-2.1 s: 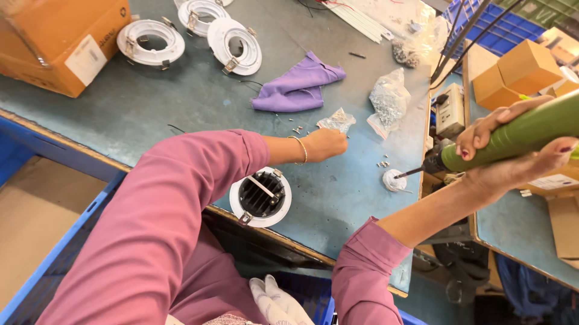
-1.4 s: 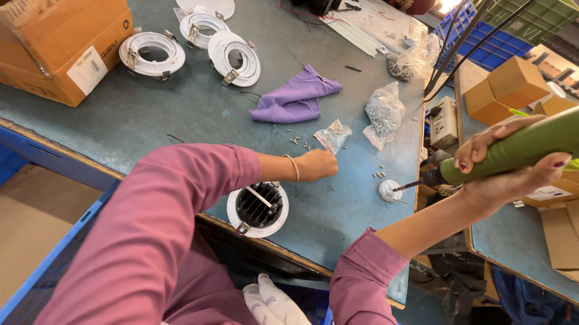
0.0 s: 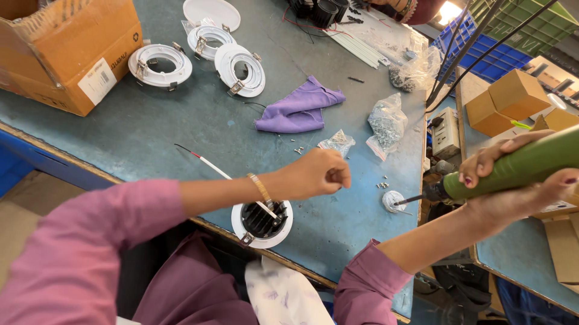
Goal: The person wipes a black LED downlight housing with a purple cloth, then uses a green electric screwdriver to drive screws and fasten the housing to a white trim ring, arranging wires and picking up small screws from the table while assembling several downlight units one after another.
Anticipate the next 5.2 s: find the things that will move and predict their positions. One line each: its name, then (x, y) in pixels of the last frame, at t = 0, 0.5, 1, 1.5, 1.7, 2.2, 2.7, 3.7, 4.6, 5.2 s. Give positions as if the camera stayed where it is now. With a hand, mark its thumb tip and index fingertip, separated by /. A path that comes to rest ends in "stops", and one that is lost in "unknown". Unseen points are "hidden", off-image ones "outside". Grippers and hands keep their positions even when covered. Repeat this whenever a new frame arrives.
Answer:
green electric screwdriver: (511, 169) (475, 195) (400, 215) (309, 249) (299, 250) (285, 249) (249, 258) (262, 274) (96, 254) (5, 219)
black downlight with white trim ring: (262, 219) (262, 219) (262, 219) (262, 219) (262, 219) (262, 219) (262, 219) (262, 219) (274, 230) (273, 230)
small metal screw: hidden hidden (198, 241) (210, 264) (202, 267) (190, 263) (179, 263) (182, 260) hidden hidden
left hand: (337, 188)/(343, 185) (241, 214)/(252, 209) (181, 235)/(190, 233) (200, 266)/(203, 249) (195, 274)/(199, 251) (188, 270)/(188, 240) (175, 268)/(183, 235) (159, 225)/(145, 159) (271, 207)/(263, 197) (260, 197)/(263, 194)
right hand: (575, 181)/(505, 162) (567, 214)/(494, 183) (508, 232)/(446, 199) (451, 296)/(361, 232) (434, 297)/(351, 230) (438, 298)/(341, 232) (419, 319)/(331, 243) (420, 314)/(363, 248) outside/(239, 231) (132, 296)/(178, 196)

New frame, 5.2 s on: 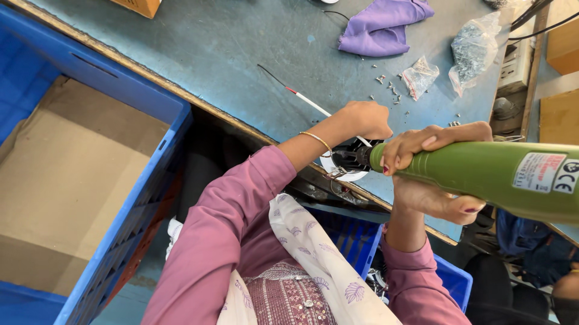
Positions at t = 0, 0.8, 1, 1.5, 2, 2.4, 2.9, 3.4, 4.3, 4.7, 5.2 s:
green electric screwdriver: (466, 170) (461, 166) (455, 163) (436, 147) (549, 158) outside (555, 145) stops
black downlight with white trim ring: (349, 155) (349, 154) (349, 155) (349, 152) (342, 151) (345, 148) (362, 139) (354, 156) (345, 153) (335, 150) (436, 183)
left hand: (382, 131)/(375, 127) (390, 151)/(388, 148) (386, 153)/(379, 145) (383, 151)/(398, 145) (371, 161)/(373, 130) (350, 166)/(370, 132) (370, 162)/(381, 119) (377, 185)/(379, 135) (371, 181)/(356, 129) (328, 156)/(332, 114) (287, 87)/(290, 85)
right hand: (482, 213)/(437, 143) (471, 208)/(432, 143) (467, 206)/(423, 140) (439, 179)/(411, 131) outside/(572, 154) outside (413, 150)/(418, 133) (383, 164)/(368, 155) (358, 173)/(351, 166) (369, 163)/(360, 154) (467, 192)/(457, 178)

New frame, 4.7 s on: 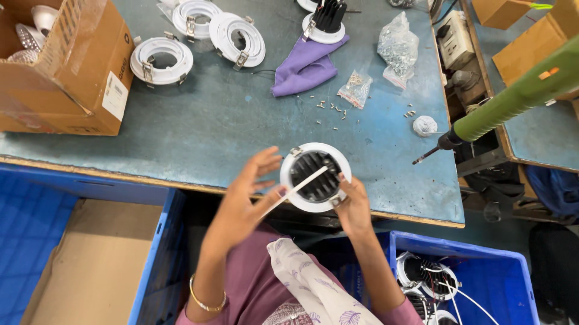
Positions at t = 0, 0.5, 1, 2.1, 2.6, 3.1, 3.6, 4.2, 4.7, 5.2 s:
black downlight with white trim ring: (315, 177) (419, 172) outside (549, 219) (540, 322) outside (458, 302) hidden hidden hidden
black downlight with white trim ring: (325, 22) (325, 22) (325, 22) (325, 22) (325, 22) (325, 22) (325, 22) (326, 14) (332, 4) (326, 152)
left hand: (282, 187)/(273, 151) (246, 141)/(249, 138) (224, 145)/(229, 143) (225, 145)/(231, 143) (195, 145)/(202, 146) unknown
right hand: (344, 178)/(334, 173) (447, 170)/(432, 161) outside (549, 243)/(530, 226) outside outside (461, 286)/(456, 283) (308, 9)/outside outside (310, 154)/(324, 100)

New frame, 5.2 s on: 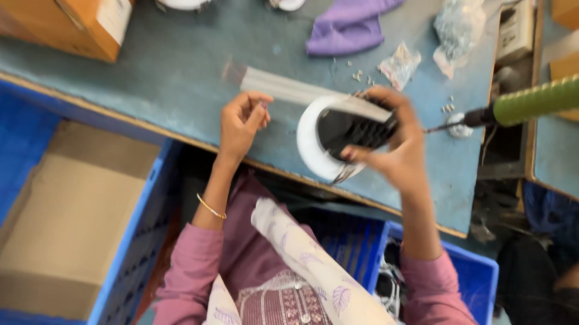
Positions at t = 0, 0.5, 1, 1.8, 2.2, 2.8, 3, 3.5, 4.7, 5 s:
green electric screwdriver: (529, 104) (529, 104) (541, 143) (496, 179) (488, 174) (488, 173) (487, 170) (490, 172) (444, 168) (442, 180)
black downlight with white trim ring: (346, 135) (332, 157) (335, 161) (341, 163) (342, 163) (345, 163) (344, 162) (345, 162) (337, 164) (337, 164)
left hand: (265, 105)/(272, 103) (316, 142)/(319, 133) (351, 192)/(355, 135) (346, 187)/(355, 139) (347, 191)/(356, 136) (353, 190)/(356, 139) (354, 187)/(355, 139) (354, 188)/(355, 140) (317, 189)/(323, 190) (321, 186)/(326, 188)
right hand: (343, 149)/(377, 90) (338, 189)/(364, 144) (574, 143)/(554, 127) outside/(516, 155) outside/(505, 135) (528, 176)/(505, 139) (483, 161)/(517, 139) (476, 153)/(507, 129) (421, 148)/(475, 121) (418, 163)/(502, 137)

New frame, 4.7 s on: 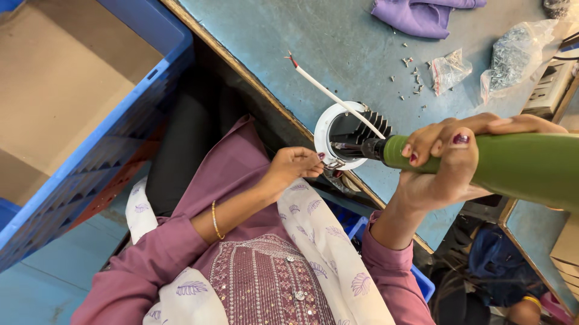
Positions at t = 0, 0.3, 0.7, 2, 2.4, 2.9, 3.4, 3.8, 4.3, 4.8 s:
green electric screwdriver: (479, 161) (473, 172) (476, 196) (506, 229) (509, 238) (521, 245) (545, 261) (538, 246) (537, 265) (540, 265)
black downlight with white trim ring: (348, 135) (348, 135) (348, 135) (348, 135) (348, 135) (348, 135) (348, 135) (348, 135) (358, 137) (358, 124)
left hand: (315, 154)/(319, 158) (321, 152)/(323, 157) (322, 151)/(321, 158) (326, 148)/(325, 141) (328, 150)/(329, 144) (339, 82)/(341, 89) (406, 53)/(400, 56) (320, 122)/(317, 85) (373, 153)/(373, 101) (356, 128)/(398, 127)
right hand: (463, 135)/(530, 126) (451, 149)/(550, 150) (470, 165)/(445, 165) (569, 241)/(549, 227) (542, 238)/(553, 221) (538, 237)/(532, 234) (522, 234)/(541, 234) (530, 224)/(551, 226) (527, 241)/(545, 243) (522, 241)/(539, 240)

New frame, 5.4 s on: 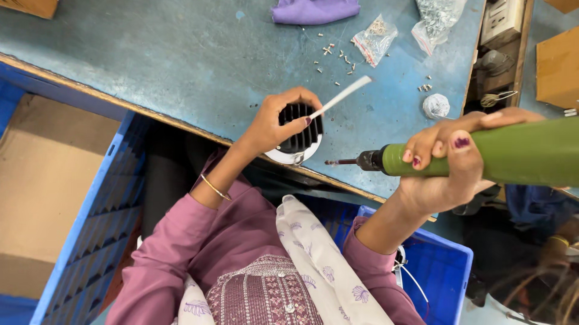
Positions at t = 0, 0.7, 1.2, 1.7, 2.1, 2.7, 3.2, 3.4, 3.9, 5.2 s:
green electric screwdriver: (479, 156) (442, 160) (444, 160) (443, 155) (452, 168) (402, 161) (390, 156) (384, 163) (382, 161) (505, 90)
left hand: (310, 121)/(320, 107) (304, 121)/(323, 123) (307, 120)/(325, 122) (304, 118)/(322, 111) (251, 151)/(265, 147) (257, 160)/(268, 156) (276, 153)/(281, 162) (274, 153)/(280, 161) (274, 153)/(281, 160) (298, 69)/(305, 68)
right hand: (466, 138)/(491, 128) (423, 140)/(454, 129) (426, 138)/(458, 130) (418, 134)/(452, 123) (498, 167)/(506, 134) (380, 147)/(418, 118) (361, 138)/(405, 114) (359, 138)/(396, 121) (357, 135)/(397, 119) outside/(562, 76)

